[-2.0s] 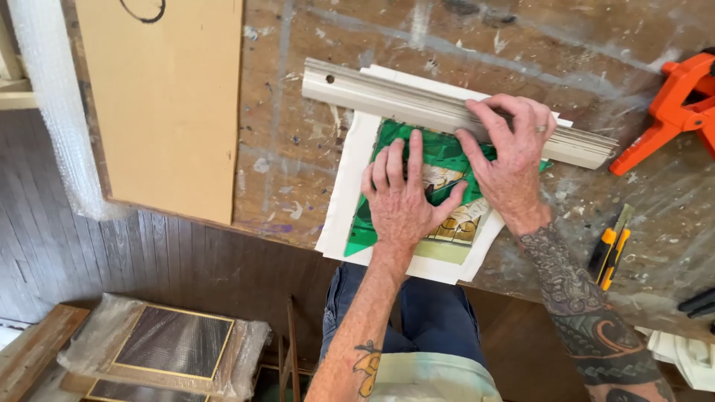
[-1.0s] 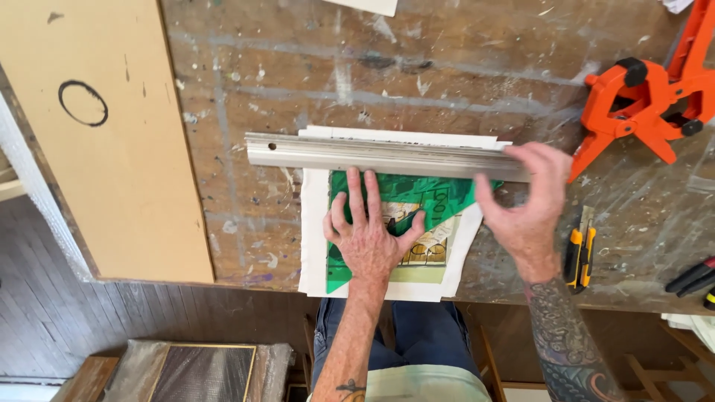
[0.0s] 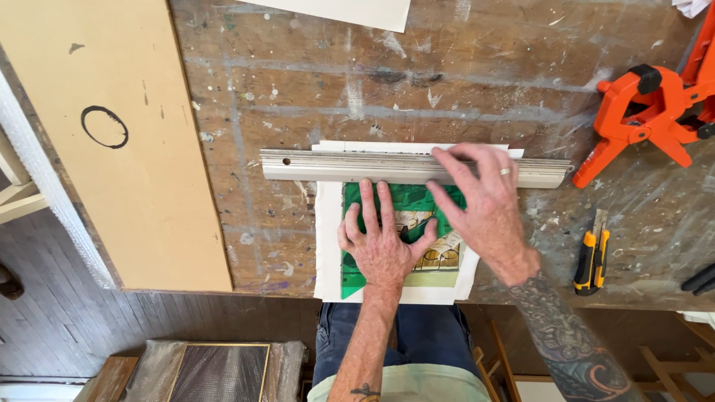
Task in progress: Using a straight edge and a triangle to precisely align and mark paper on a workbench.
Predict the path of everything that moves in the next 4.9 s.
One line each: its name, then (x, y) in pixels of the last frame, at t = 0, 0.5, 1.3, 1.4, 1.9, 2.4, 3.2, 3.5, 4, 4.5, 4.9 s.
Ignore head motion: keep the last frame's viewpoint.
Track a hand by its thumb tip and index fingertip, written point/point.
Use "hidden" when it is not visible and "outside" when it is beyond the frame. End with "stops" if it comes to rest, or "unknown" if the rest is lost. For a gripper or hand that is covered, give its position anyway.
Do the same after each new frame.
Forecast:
silver metal straight edge: (414, 169) (412, 173) (402, 182) (402, 183) (399, 181) (399, 181) (398, 180) (402, 179) (409, 176) (415, 173) (412, 171)
left hand: (433, 219)/(384, 183) (431, 218)/(383, 183) (431, 215)/(382, 182) (431, 216)/(382, 183) (431, 216)/(383, 184) (432, 216)/(383, 185) (432, 216)/(382, 183) (434, 217)/(383, 184) (385, 209)/(368, 181) (325, 187)/(306, 144) (319, 181)/(309, 145)
right hand: (433, 181)/(435, 154) (431, 183)/(436, 155) (414, 189)/(421, 157) (415, 190)/(421, 156) (414, 188)/(419, 157) (413, 189)/(420, 158) (414, 188)/(418, 158) (416, 190)/(423, 157) (454, 190)/(479, 150) (471, 192)/(489, 155) (473, 191)/(488, 158)

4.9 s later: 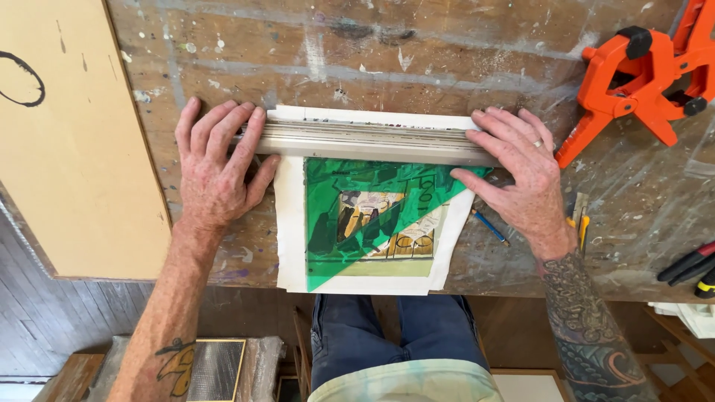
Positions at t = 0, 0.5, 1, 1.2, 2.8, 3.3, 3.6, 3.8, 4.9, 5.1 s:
silver metal straight edge: (381, 142) (378, 140) (378, 140) (376, 141) outside (537, 14) stops
green plastic triangle: (371, 201) (371, 201) (371, 201) (371, 201) (369, 209) (315, 334) (292, 353) (281, 368) (372, 335) (381, 289)
blank cream paper sheet: hidden hidden hidden hidden outside outside hidden hidden (380, 235) (380, 235)
left hand: (279, 155)/(265, 112) (279, 154)/(264, 112) (279, 154)/(263, 113) (281, 177)/(256, 148) (336, 246)/(298, 213) (267, 295)/(242, 260) (250, 316)/(236, 280) (247, 330)/(235, 297) (331, 311)/(300, 279) (343, 280)/(307, 257)
right hand: (451, 170)/(467, 133) (452, 165)/(465, 134) (450, 164)/(465, 133) (461, 163)/(473, 129) outside unknown

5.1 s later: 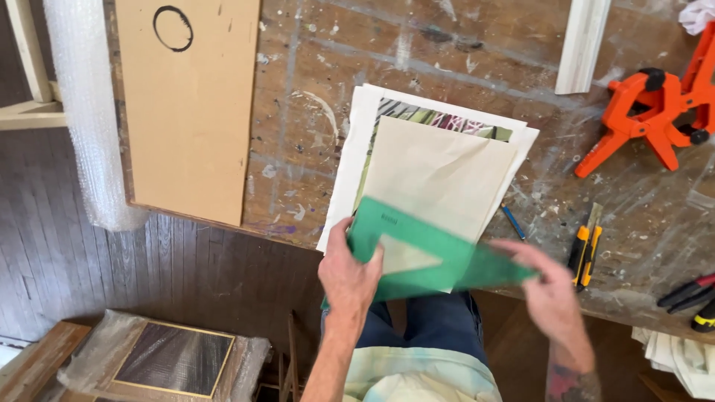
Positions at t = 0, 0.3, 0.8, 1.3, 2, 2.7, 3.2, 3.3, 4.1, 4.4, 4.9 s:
green plastic triangle: (412, 259) (413, 200) (418, 182) (416, 183) (414, 183) (415, 180) (414, 176) stops
blank cream paper sheet: (430, 190) (430, 190) (430, 190) (427, 200) (426, 204) (430, 197) stops
left hand: (381, 243)/(350, 219) (390, 198)/(359, 176) (396, 206)/(374, 175) (405, 269)/(421, 250) (406, 285)/(418, 253) (392, 229)/(373, 190) (392, 227)/(374, 188) (392, 226)/(373, 188) (404, 233)/(403, 208) (412, 224)/(404, 201) (408, 220)/(406, 200)
right hand: (529, 287)/(494, 243) (521, 182)/(517, 174) (479, 171)/(500, 140) (459, 183)/(488, 137) (459, 189)/(487, 143) (448, 194)/(468, 139) (448, 190)/(467, 136) (448, 191)/(467, 137) (445, 188)/(462, 135) stops

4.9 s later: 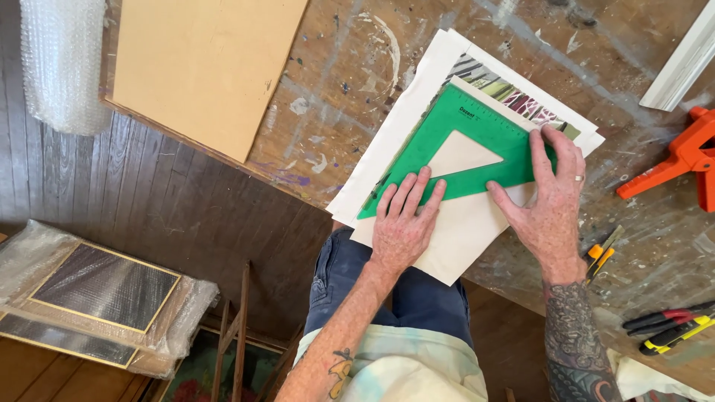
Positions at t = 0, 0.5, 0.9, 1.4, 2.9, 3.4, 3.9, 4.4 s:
silver metal straight edge: (681, 56) (681, 56) (681, 56) (701, 52) (513, 83) (511, 84) (505, 102) (500, 107)
left hand: (436, 205)/(443, 183) (433, 206)/(444, 186) (441, 210)/(447, 186) (447, 207)/(446, 187) (463, 204)/(464, 171) (454, 212)/(459, 182) stops
right hand: (493, 179)/(533, 130) (494, 184)/(536, 132) (632, 90)/(713, 60) (691, 67)/outside (601, 133)/(605, 122) (599, 132)/(601, 123) (590, 142)/(596, 130) (585, 139)/(591, 130)

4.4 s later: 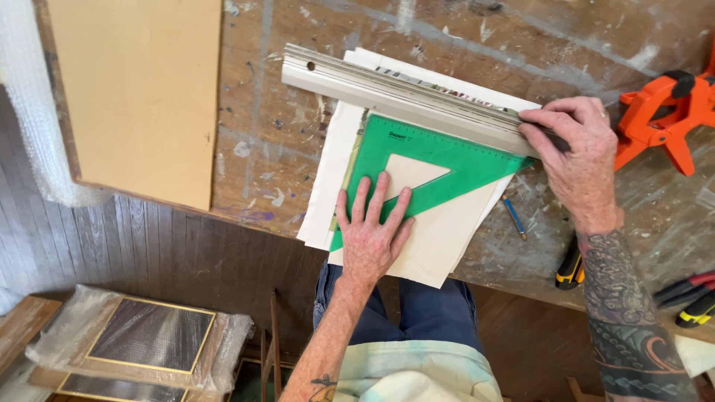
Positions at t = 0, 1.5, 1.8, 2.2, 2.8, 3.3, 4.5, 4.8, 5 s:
left hand: (415, 217)/(408, 189) (320, 91)/(284, 62) (319, 91)/(286, 64) (320, 91)/(284, 64) (322, 92)/(285, 66) (374, 191)/(348, 164) (378, 232)/(355, 202) (348, 246)/(329, 237) (339, 247)/(329, 241)
right hand: (523, 122)/(525, 111) (532, 116)/(538, 113) (534, 115)/(541, 112) (535, 117)/(541, 112) (535, 117)/(541, 112) (486, 160)/(501, 131) (417, 192)/(418, 135) (400, 189)/(391, 130) (402, 188)/(391, 131)

